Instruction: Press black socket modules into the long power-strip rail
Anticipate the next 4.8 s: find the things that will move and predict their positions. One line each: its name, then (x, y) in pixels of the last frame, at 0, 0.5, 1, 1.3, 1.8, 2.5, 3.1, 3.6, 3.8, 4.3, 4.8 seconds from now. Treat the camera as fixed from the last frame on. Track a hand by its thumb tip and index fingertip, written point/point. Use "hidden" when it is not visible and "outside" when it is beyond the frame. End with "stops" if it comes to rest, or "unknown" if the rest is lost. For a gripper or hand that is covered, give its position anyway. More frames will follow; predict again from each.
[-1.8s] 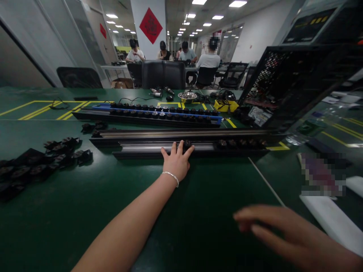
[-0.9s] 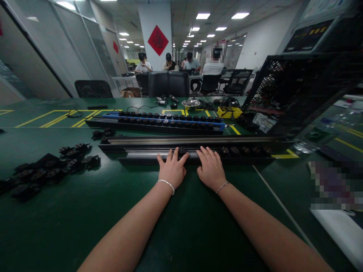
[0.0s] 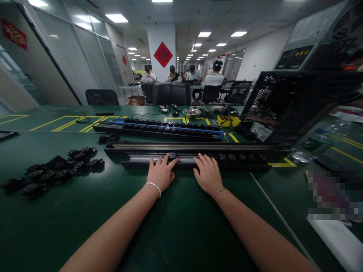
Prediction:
black socket module: (173, 156) (167, 156) (162, 156) (158, 156) (151, 155) (144, 155) (136, 156) (134, 157) (131, 156) (127, 157) (122, 157)
left hand: (173, 172)/(178, 158) (167, 172)/(173, 159) (162, 172)/(167, 158) (157, 172)/(163, 158) (151, 171)/(157, 158) (144, 171)/(149, 158) (138, 169)/(141, 158) (137, 169)/(139, 158) (134, 169)/(136, 158) (134, 166)/(133, 158) (130, 163)/(127, 157)

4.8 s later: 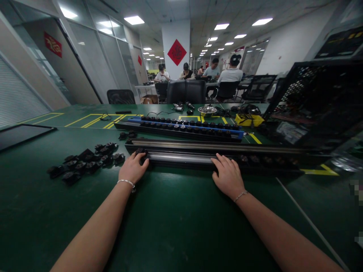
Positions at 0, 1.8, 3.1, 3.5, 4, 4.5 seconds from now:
black socket module: (141, 153) hidden (121, 156) stops
black socket module: (244, 159) (238, 158) (234, 159) (232, 159) (225, 158) (220, 159)
right hand: (216, 171)/(212, 160) (236, 167)/(240, 153) (230, 169)/(228, 157) (233, 168)/(236, 157) (228, 169)/(228, 158) (225, 170)/(223, 158)

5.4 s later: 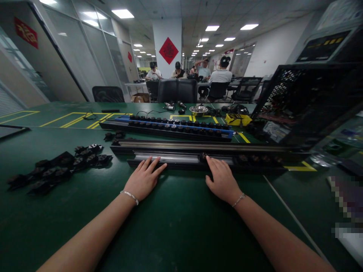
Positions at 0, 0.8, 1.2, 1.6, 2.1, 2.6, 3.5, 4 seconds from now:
black socket module: (203, 157) (192, 157) (191, 157) (189, 156) (189, 157) (186, 156) (177, 155) (172, 154)
left hand: (156, 177)/(166, 165) (173, 175)/(185, 169) (179, 173)/(191, 164) (188, 171)/(197, 159) (188, 169)/(196, 158) (185, 168)/(192, 158) (175, 168)/(182, 156) (171, 170)/(177, 156)
right hand: (208, 175)/(206, 158) (197, 174)/(194, 157) (197, 175)/(193, 157) (198, 174)/(194, 156) (204, 171)/(199, 157) (204, 171)/(199, 157) unknown

